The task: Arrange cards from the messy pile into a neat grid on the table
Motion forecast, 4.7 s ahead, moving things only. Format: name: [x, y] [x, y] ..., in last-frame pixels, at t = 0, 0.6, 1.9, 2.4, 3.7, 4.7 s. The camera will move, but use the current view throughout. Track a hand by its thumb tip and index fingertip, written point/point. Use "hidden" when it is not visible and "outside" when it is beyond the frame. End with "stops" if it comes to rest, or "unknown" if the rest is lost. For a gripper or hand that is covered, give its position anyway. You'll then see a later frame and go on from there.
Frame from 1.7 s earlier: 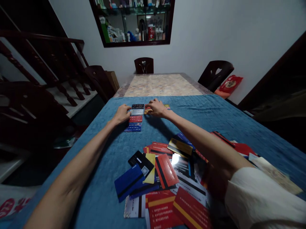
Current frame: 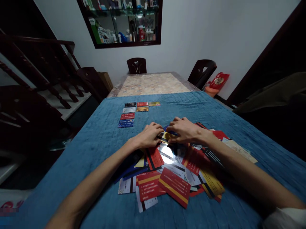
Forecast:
yellow card: [166, 137] [165, 136] [160, 128] [160, 127] [159, 125] [159, 121]
left hand: [160, 139]/[164, 137] [160, 139]/[162, 137] [149, 129]/[156, 127] [151, 130]/[157, 124] [151, 128]/[154, 119] [152, 126]/[155, 118]
right hand: [168, 142]/[168, 135] [167, 143]/[163, 136] [170, 130]/[168, 131] [169, 128]/[163, 123] [167, 128]/[162, 120] [166, 125]/[163, 118]

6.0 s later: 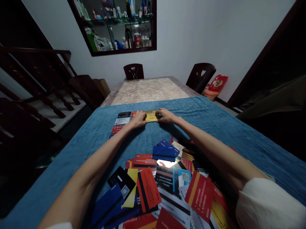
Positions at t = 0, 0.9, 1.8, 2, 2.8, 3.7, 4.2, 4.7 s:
left hand: [146, 122]/[146, 118] [146, 122]/[148, 121] [148, 129]/[151, 127] [148, 132]/[150, 129] [160, 158]/[162, 149] [162, 162]/[159, 160] [159, 164]/[158, 159] [158, 156]/[157, 161]
right hand: [157, 121]/[155, 115] [157, 120]/[156, 118] [161, 121]/[158, 118] [164, 124]/[161, 123] [169, 160]/[165, 147] [174, 162]/[167, 154] [175, 166]/[167, 154] [175, 157]/[170, 157]

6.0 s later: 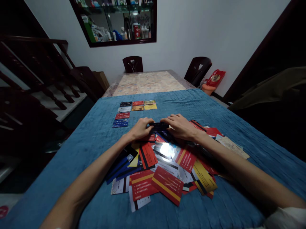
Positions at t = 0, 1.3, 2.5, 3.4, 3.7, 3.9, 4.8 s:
blue card: [160, 127] [157, 123] [138, 123] [119, 124] stops
left hand: [152, 127]/[155, 125] [148, 124]/[152, 122] [131, 129]/[133, 118] [114, 129]/[118, 121] [113, 129]/[119, 122] [114, 129]/[119, 124] [114, 128]/[118, 126]
right hand: [168, 128]/[160, 122] [165, 126]/[160, 119] [147, 127]/[144, 119] [127, 128]/[126, 121] stops

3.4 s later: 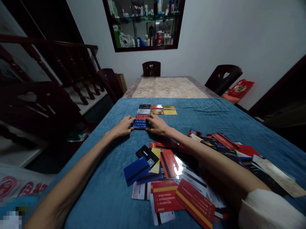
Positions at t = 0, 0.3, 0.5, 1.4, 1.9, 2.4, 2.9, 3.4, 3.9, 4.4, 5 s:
red card: [159, 146] [159, 146] [159, 146] [159, 146] [159, 146] [159, 146] [160, 142] [163, 142] [162, 139] [162, 138] [160, 133]
left hand: [133, 128]/[138, 122] [133, 128]/[138, 122] [133, 129]/[137, 124] [133, 128]/[137, 126] [133, 128]/[136, 125] [136, 131]/[140, 129] [155, 147]/[157, 144] [162, 145]/[162, 147] [160, 145]/[157, 144] [160, 143]/[159, 143] [153, 132]/[160, 132]
right hand: [146, 130]/[146, 122] [146, 130]/[146, 124] [146, 129]/[146, 125] [146, 129]/[145, 124] [149, 129]/[146, 123] [152, 136]/[148, 132] [165, 152]/[163, 146] [171, 146]/[167, 144] [171, 144]/[166, 140] [169, 144]/[166, 141] [172, 135]/[166, 135]

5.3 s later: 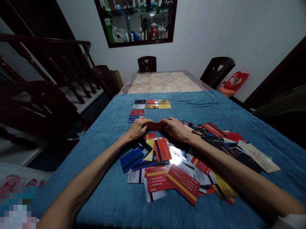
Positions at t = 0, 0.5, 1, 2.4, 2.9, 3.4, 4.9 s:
red card: [156, 127] [156, 126] [155, 123] [143, 110] [137, 109] [136, 110] [136, 112]
left hand: [145, 125]/[154, 123] [146, 125]/[153, 122] [144, 123]/[152, 119] [136, 116]/[139, 105] [130, 114]/[133, 106] [130, 115]/[134, 111] [130, 114]/[134, 114]
right hand: [164, 127]/[159, 124] [164, 128]/[158, 120] [164, 126]/[159, 119] [152, 116]/[148, 107] [145, 113]/[141, 108] [143, 114]/[142, 112] [143, 114]/[142, 114]

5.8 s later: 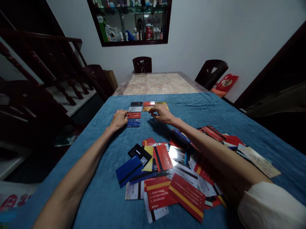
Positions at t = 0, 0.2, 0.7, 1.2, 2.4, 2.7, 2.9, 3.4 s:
blue card: [180, 137] [180, 137] [180, 137] [172, 136] [174, 136] [174, 135] [173, 135] [171, 132]
left hand: [128, 116]/[129, 114] [130, 115]/[132, 113] [151, 124]/[157, 121] [165, 137]/[171, 133] [166, 138]/[169, 136] [166, 136]/[169, 136] [165, 133]/[168, 135] [160, 130]/[166, 130]
right hand: [153, 115]/[148, 114] [160, 116]/[155, 115] [176, 128]/[176, 127] [175, 139]/[174, 135] [178, 141]/[173, 134] [179, 138]/[173, 135] [181, 134]/[174, 134] [180, 131]/[177, 133]

